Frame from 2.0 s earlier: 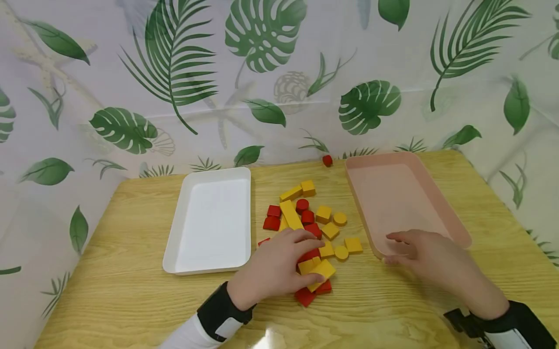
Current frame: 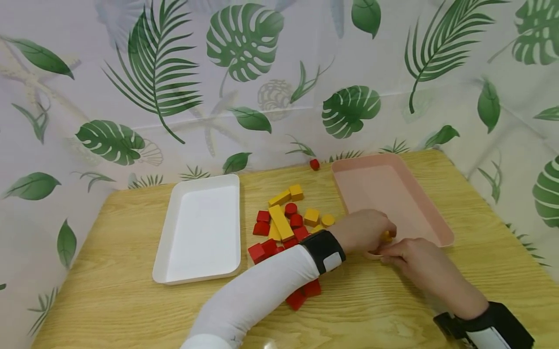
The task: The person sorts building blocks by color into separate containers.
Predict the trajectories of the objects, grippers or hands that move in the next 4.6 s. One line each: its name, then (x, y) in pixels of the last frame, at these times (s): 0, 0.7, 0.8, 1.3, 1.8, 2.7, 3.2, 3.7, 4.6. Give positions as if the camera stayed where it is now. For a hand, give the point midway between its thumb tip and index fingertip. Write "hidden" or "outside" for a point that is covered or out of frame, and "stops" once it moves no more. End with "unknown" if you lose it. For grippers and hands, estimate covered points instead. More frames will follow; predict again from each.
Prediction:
yellow rectangular block: (384, 237) (370, 240) stops
flat yellow square block: (341, 247) (341, 247) (341, 247) (343, 248) (348, 248) hidden hidden (363, 225) (363, 225)
left hand: (387, 237) (360, 224) (351, 226) (349, 244) (352, 244) (375, 220) (377, 223) (368, 219) (341, 221)

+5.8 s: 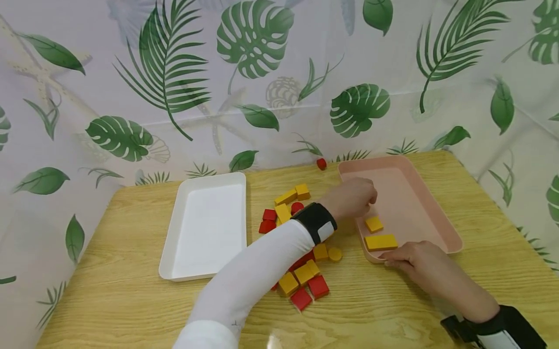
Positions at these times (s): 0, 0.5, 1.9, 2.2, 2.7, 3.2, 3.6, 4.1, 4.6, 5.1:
pink tray: (398, 207) (398, 207) (398, 207) (393, 209) (390, 208) (386, 207) stops
yellow cube: hidden hidden (325, 212) (331, 195) (358, 187) (353, 189) stops
left hand: (371, 203) (374, 206) (334, 215) (338, 198) (362, 189) (360, 190) (361, 187) (334, 218) (333, 230) (334, 232)

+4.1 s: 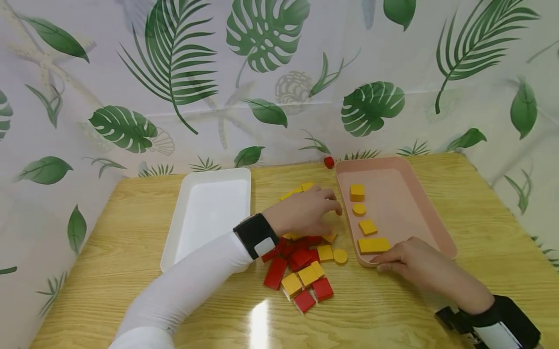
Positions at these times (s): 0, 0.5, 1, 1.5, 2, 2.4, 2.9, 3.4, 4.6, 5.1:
flat yellow square block: (330, 237) (330, 237) (336, 234) hidden hidden hidden (377, 228) stops
yellow cube: (308, 186) (308, 186) (308, 186) (308, 186) (308, 186) (308, 186) (308, 186) hidden (377, 209) (372, 211)
left hand: (342, 220) (340, 232) (341, 234) (376, 210) (395, 222) (397, 223) (371, 195) (321, 186) (379, 205) (382, 209)

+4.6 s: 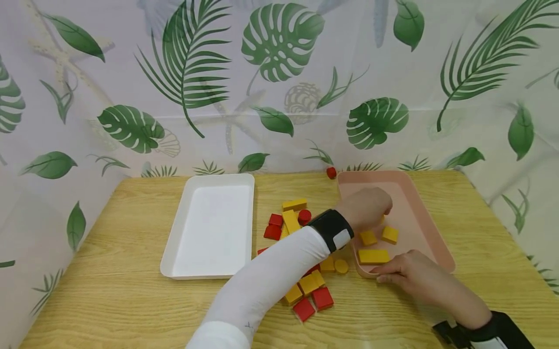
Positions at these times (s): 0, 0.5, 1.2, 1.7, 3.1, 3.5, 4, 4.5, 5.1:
pink tray: (395, 222) (395, 222) (395, 222) (395, 222) (385, 226) stops
yellow cube: (383, 219) (379, 221) (372, 226) stops
narrow yellow rectangular block: (294, 205) (294, 205) (294, 205) (294, 205) (321, 194) (354, 190) (352, 197) (346, 195) (346, 195)
left hand: (381, 216) (383, 220) (375, 217) (315, 200) (330, 188) (356, 186) (358, 191) (352, 189) (315, 223)
right hand: (374, 270) (374, 270) (374, 270) (374, 270) (367, 276) stops

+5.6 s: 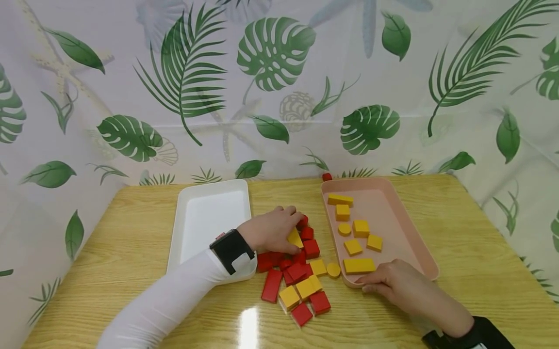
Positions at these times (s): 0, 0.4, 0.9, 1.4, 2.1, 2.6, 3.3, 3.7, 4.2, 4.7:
long yellow block: (294, 237) (294, 235) (339, 236) (389, 238) (395, 246) (388, 238) stops
left hand: (309, 231) (308, 230) (349, 233) (391, 236) (398, 242) (387, 236) (337, 258) (337, 263) (336, 258) unknown

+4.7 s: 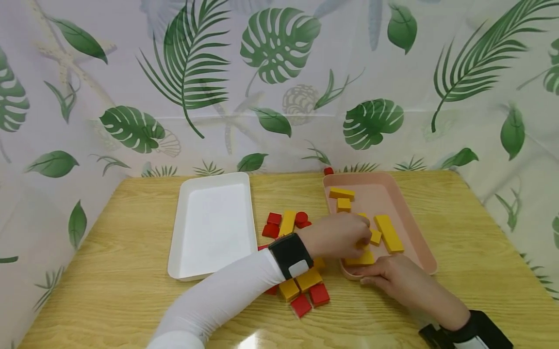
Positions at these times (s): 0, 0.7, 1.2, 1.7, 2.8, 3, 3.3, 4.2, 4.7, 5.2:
small yellow block: (314, 276) (314, 276) (314, 276) (319, 277) (364, 236) (371, 238) (373, 244) (369, 245) stops

